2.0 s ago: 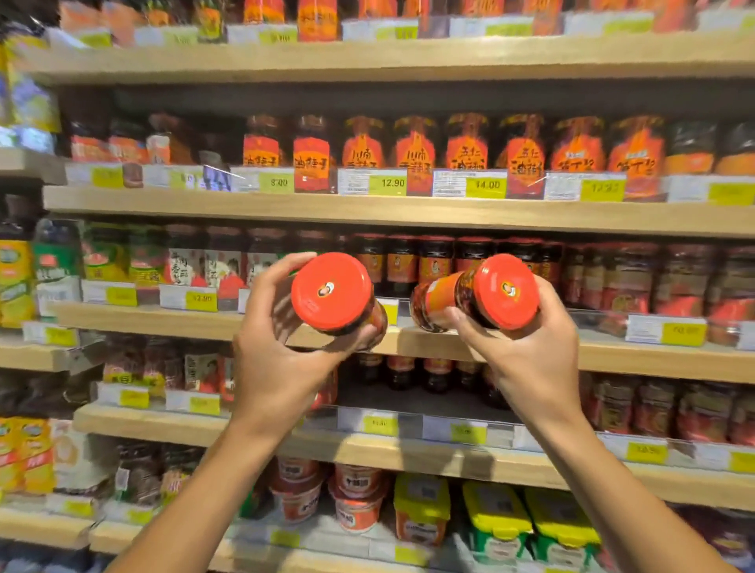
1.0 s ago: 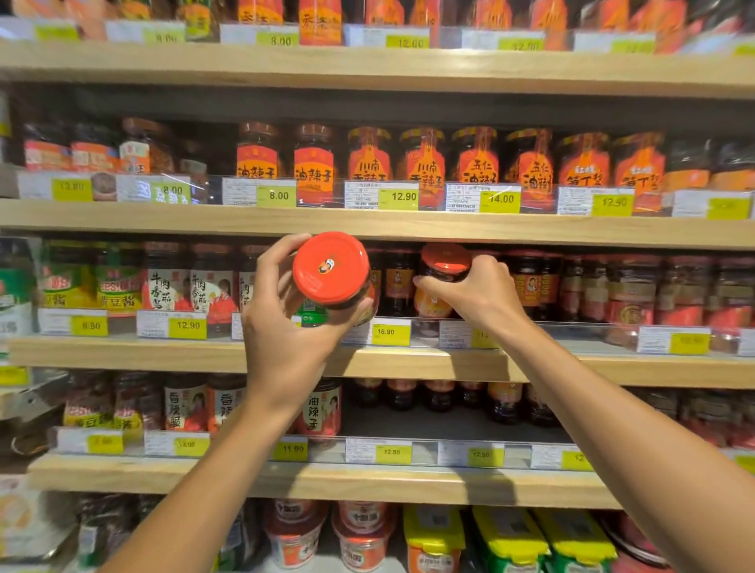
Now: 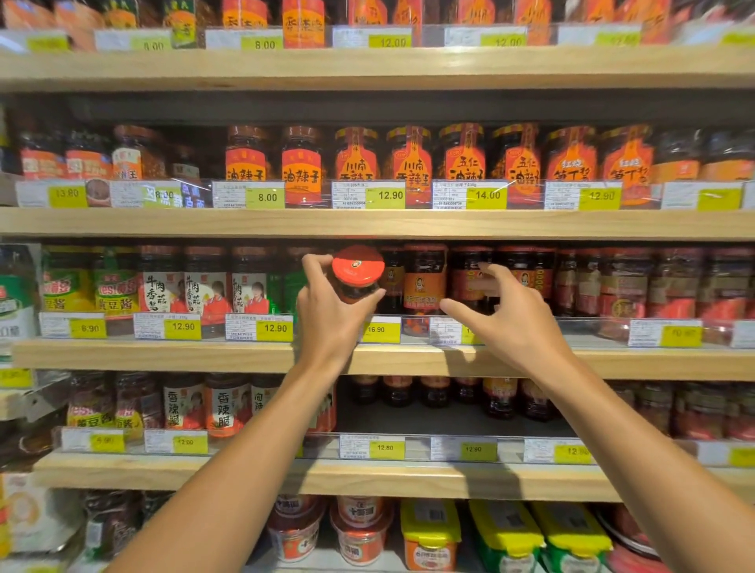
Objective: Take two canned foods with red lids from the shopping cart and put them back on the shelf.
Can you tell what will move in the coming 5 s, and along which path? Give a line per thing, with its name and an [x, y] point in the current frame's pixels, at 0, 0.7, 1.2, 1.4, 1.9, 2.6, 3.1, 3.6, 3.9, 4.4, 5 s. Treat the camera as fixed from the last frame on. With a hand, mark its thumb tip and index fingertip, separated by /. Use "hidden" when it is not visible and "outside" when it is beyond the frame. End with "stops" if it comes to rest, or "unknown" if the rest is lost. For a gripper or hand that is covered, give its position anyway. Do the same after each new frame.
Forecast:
left hand: [385, 292]/[336, 265] [385, 302]/[346, 252] [402, 417]/[407, 353] [436, 442]/[442, 374] outside unknown
right hand: [442, 301]/[484, 262] [470, 336]/[495, 288] [501, 411]/[511, 346] [550, 437]/[554, 369] outside unknown

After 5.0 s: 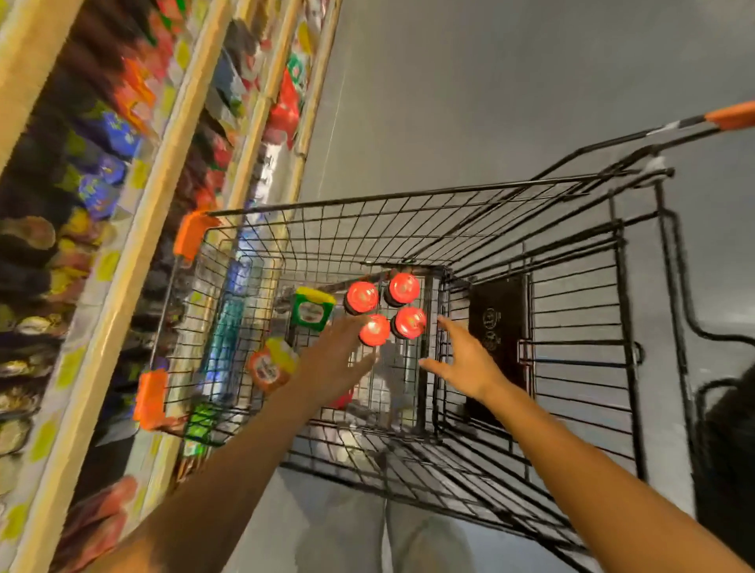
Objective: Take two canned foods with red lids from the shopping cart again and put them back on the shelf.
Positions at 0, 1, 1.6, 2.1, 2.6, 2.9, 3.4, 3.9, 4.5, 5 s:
red-lidded chili sauce jar with orange label: [408, 323] [425, 338] [430, 340] [455, 315] [310, 253] hidden hidden hidden hidden hidden
red-lidded chili sauce jar with orange label: [374, 331] [374, 331] [378, 334] [357, 331] outside hidden hidden hidden hidden hidden
left hand: [378, 356]/[371, 317] [382, 355]/[355, 313] [394, 348]/[379, 320] [392, 355]/[356, 310] [54, 510]/outside unknown
right hand: [417, 364]/[438, 317] [412, 355]/[424, 325] [418, 357]/[432, 326] [437, 347]/[461, 298] [261, 399]/[313, 205] unknown

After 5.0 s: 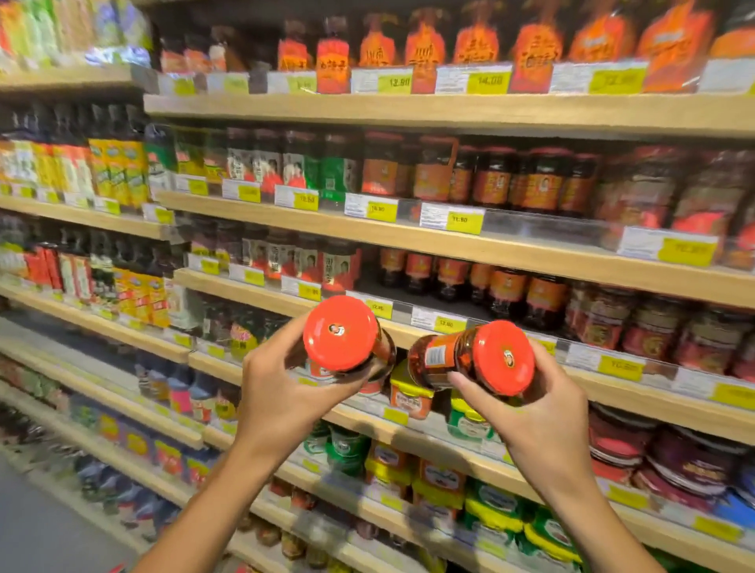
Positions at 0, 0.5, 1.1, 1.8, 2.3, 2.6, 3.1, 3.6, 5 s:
red-lidded chili sauce jar with orange label: [472, 359] [551, 184] [546, 177] [536, 178] [540, 185] [544, 186] [544, 186] [544, 186] hidden
red-lidded chili sauce jar with orange label: [349, 340] [397, 246] [429, 169] [462, 147] [469, 163] [484, 167] [493, 175] [490, 170] hidden
left hand: [378, 372]/[341, 311] [420, 278]/[391, 231] [453, 193]/[421, 154] [491, 162]/[453, 128] [496, 175]/[462, 145] [511, 173]/[471, 168] [519, 160]/[467, 174] [471, 212]/[465, 175] unknown
right hand: [454, 388]/[487, 337] [531, 199]/[581, 181] [518, 182]/[564, 161] [514, 156]/[557, 172] [516, 161]/[570, 166] [531, 179]/[575, 194] [545, 190]/[596, 164] [553, 227]/[588, 183] unknown

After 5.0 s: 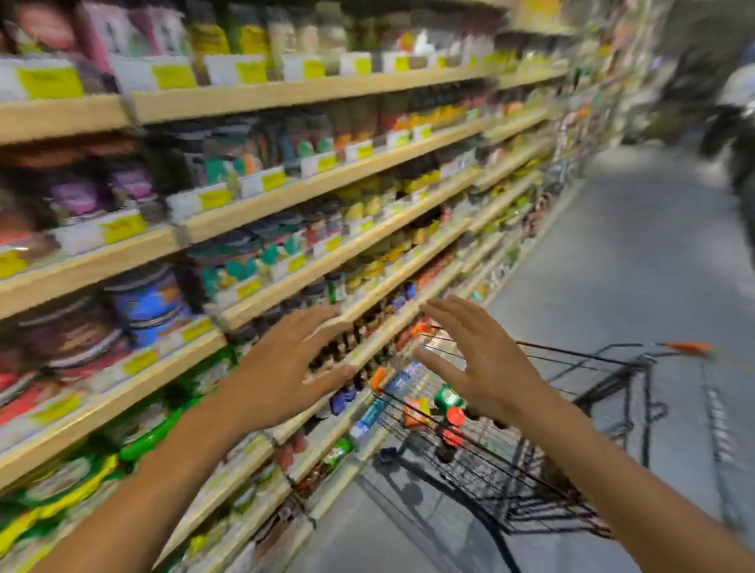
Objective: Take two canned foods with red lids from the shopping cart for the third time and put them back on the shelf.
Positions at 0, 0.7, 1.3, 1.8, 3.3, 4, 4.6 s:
red-lidded chili sauce jar with red label: hidden [507, 409] [507, 409] [507, 409] [519, 393] [504, 289] [434, 255]
red-lidded chili sauce jar with orange label: hidden [480, 402] [480, 402] [480, 402] [487, 375] [442, 269] [364, 265]
left hand: [355, 363]/[355, 317] [444, 343]/[451, 324] [456, 374]/[458, 366] [478, 395]/[481, 377] [493, 387]/[487, 369] [452, 284]/[438, 262] [381, 276]/[352, 249]
right hand: [418, 350]/[420, 306] [499, 341]/[512, 323] [502, 384]/[514, 375] [510, 413]/[528, 402] [507, 396]/[525, 388] [497, 292]/[516, 281] [433, 263]/[440, 241]

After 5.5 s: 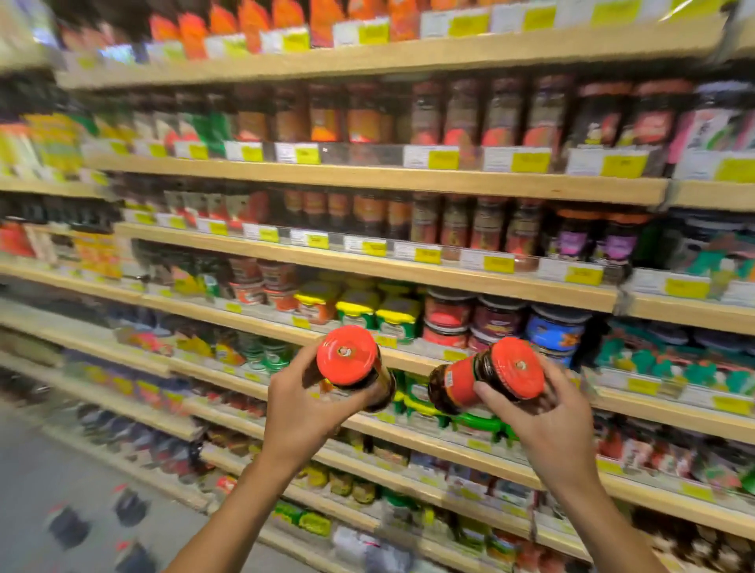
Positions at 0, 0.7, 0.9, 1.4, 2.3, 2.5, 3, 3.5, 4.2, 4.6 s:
red-lidded chili sauce jar with red label: [486, 377] [319, 294] [305, 264] [283, 221] [285, 203] [291, 204] [292, 205] [286, 204] stops
red-lidded chili sauce jar with orange label: [356, 367] [218, 301] [218, 270] [212, 229] [196, 196] [203, 197] [212, 195] [225, 199] [257, 201] [262, 202]
left hand: [379, 394]/[353, 343] [240, 321]/[215, 280] [236, 288]/[213, 251] [227, 246]/[212, 219] [208, 208]/[197, 183] [213, 208]/[203, 182] [223, 206]/[209, 181] [239, 209]/[223, 183] [269, 194]/[244, 208] [265, 207]/[251, 207]
right hand: [479, 398]/[510, 351] [311, 308]/[340, 272] [297, 276]/[323, 246] [276, 231]/[305, 207] [273, 210]/[305, 193] [280, 210]/[304, 204] [282, 190]/[314, 213] [284, 209]/[305, 223] [288, 222]/[325, 198] [284, 228]/[317, 202]

